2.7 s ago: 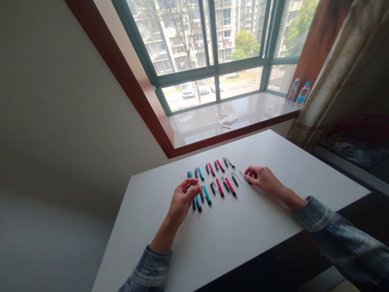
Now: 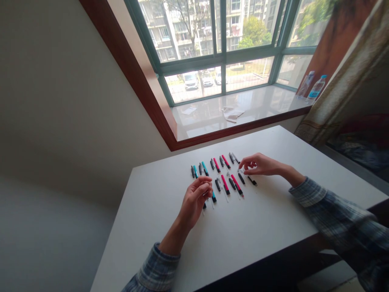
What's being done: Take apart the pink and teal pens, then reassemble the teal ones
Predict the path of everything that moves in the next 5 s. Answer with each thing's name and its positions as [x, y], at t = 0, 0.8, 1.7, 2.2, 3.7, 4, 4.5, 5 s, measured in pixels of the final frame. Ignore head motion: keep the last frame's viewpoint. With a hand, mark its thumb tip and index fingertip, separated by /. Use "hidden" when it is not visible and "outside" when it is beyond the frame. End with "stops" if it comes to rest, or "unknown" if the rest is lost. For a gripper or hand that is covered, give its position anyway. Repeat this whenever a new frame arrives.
small clear pen tip: hidden hidden hidden hidden hidden hidden [238, 165] [205, 156]
left hand: [210, 185]/[211, 182] [210, 184]/[212, 182] [211, 185]/[212, 182] [209, 185]/[211, 182] [205, 183]/[208, 181] [194, 178]/[194, 177] [183, 164]/[183, 165] [188, 167]/[188, 167]
right hand: [245, 174]/[241, 172] [241, 179]/[239, 180] [237, 169]/[236, 169] [237, 171]/[238, 172] [240, 180]/[242, 180] [239, 179]/[242, 180] [239, 167]/[241, 168] [206, 155]/[208, 158]

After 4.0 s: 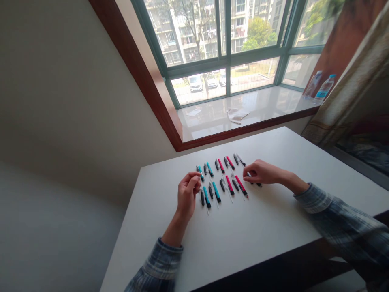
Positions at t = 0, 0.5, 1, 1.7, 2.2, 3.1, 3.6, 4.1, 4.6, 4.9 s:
black pen grip section: [198, 170] [198, 170] [198, 170] [198, 170] [198, 170] [198, 170] [198, 170] [193, 177] [181, 176] [182, 175]
small clear pen tip: hidden [243, 166] [211, 156] [194, 159] [198, 154] [183, 164] [192, 162] [191, 163] [189, 166] [185, 170]
left hand: [200, 177]/[200, 177] [189, 164]/[189, 165] [194, 167]/[193, 167] [192, 166]/[193, 169] [188, 165]/[191, 161] [186, 165]/[188, 157] [198, 185]/[195, 172] [196, 182]/[194, 174] [180, 180]/[185, 171] [181, 179]/[183, 173]
right hand: [244, 180]/[247, 181] [244, 167]/[246, 169] [212, 156]/[214, 158] [196, 159]/[197, 161] [199, 154]/[200, 157] [184, 168]/[185, 170] [192, 162]/[192, 163] [192, 164]/[191, 166] [192, 167]/[190, 169] [188, 171]/[186, 172]

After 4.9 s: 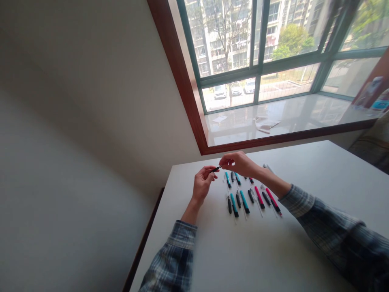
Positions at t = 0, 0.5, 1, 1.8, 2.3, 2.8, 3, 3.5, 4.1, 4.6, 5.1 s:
black pen grip section: [215, 170] [215, 170] [215, 171] [213, 171] [213, 171] [214, 171] [213, 171] [214, 172] [213, 172] [207, 179] [206, 180]
left hand: [216, 173]/[217, 168] [214, 173]/[215, 170] [215, 174]/[215, 171] [215, 172]/[214, 170] [217, 172]/[214, 171] [216, 173]/[214, 171] [217, 173]/[215, 171] [217, 173]/[216, 172] [215, 173]/[213, 172] [212, 179]/[208, 186] [207, 180]/[203, 185]
right hand: [222, 166]/[221, 167] [219, 168]/[218, 167] [218, 169]/[218, 168] [219, 169]/[217, 169] [217, 166]/[223, 173] [219, 167]/[222, 172] [217, 171]/[220, 173] [217, 171]/[223, 176] [217, 170]/[222, 180] [227, 187]/[217, 167] [229, 190]/[217, 171]

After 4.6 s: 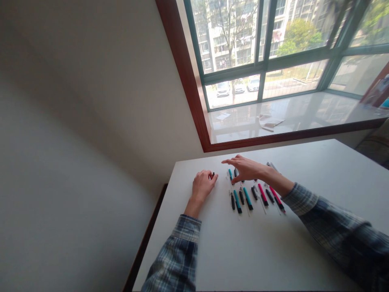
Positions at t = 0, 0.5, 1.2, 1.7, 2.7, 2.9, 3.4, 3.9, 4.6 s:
teal pen barrel: [231, 176] [231, 176] [222, 170] [215, 164] [216, 170] [220, 172] [220, 172] [219, 170] [216, 170]
thin pen refill: [230, 182] [230, 182] [230, 182] [230, 182] [230, 182] [230, 182] [230, 182] [231, 180] [224, 168]
left hand: [217, 175]/[212, 181] [212, 176]/[208, 181] [223, 169]/[221, 166] [214, 165]/[211, 162] [220, 169]/[218, 165] [224, 172]/[223, 168] [224, 170]/[223, 167] [222, 169]/[221, 165] [218, 167]/[218, 164]
right hand: [232, 183]/[222, 163] [234, 186]/[222, 167] [223, 179]/[212, 164] [227, 169]/[225, 171] [224, 161]/[223, 160] [224, 159]/[223, 157] [224, 162]/[223, 163] [232, 178]/[229, 180] [227, 165]/[227, 167]

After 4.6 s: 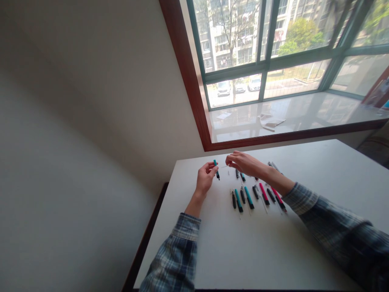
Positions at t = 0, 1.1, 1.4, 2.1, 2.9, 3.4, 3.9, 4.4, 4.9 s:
teal pen barrel: [216, 169] [221, 171] [222, 171] [220, 169] [219, 167] [223, 172] stops
thin pen refill: [225, 167] [228, 151] [228, 153] [220, 159] [217, 155] [227, 161] stops
small pen spring: [229, 173] [229, 173] [229, 173] [229, 173] [229, 171] [232, 149] [227, 153] stops
left hand: [219, 167]/[219, 164] [225, 171]/[224, 168] [226, 171]/[225, 168] [224, 168]/[223, 164] [222, 166]/[221, 163] [226, 173]/[226, 170] stops
right hand: [228, 164]/[227, 166] [227, 150]/[225, 151] [225, 151]/[226, 157] [224, 156]/[221, 158] [230, 171]/[230, 173] [232, 148]/[232, 146] [229, 155]/[227, 148] [228, 155]/[227, 149] [228, 156]/[226, 151]

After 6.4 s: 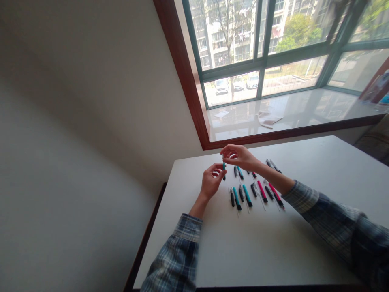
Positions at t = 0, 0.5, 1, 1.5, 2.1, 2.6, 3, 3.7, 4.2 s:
teal pen barrel: [224, 170] [209, 163] [201, 160] [202, 160] [210, 163] [227, 176] [235, 177] stops
black pen grip section: hidden [211, 173] [211, 176] [219, 178] [233, 161] [262, 170] [259, 171] stops
thin pen refill: [223, 160] [206, 153] [198, 150] [202, 151] [214, 156] [236, 171] [246, 174] stops
left hand: [228, 170]/[227, 167] [210, 161]/[210, 159] [202, 160]/[202, 156] [204, 160]/[204, 157] [212, 164]/[213, 161] [229, 176]/[234, 173] [234, 180]/[240, 176] stops
right hand: [223, 160]/[220, 156] [222, 161]/[219, 159] [218, 184]/[206, 180] [224, 175]/[214, 178] [233, 163]/[229, 162] [264, 173]/[265, 168] [265, 173]/[263, 170] stops

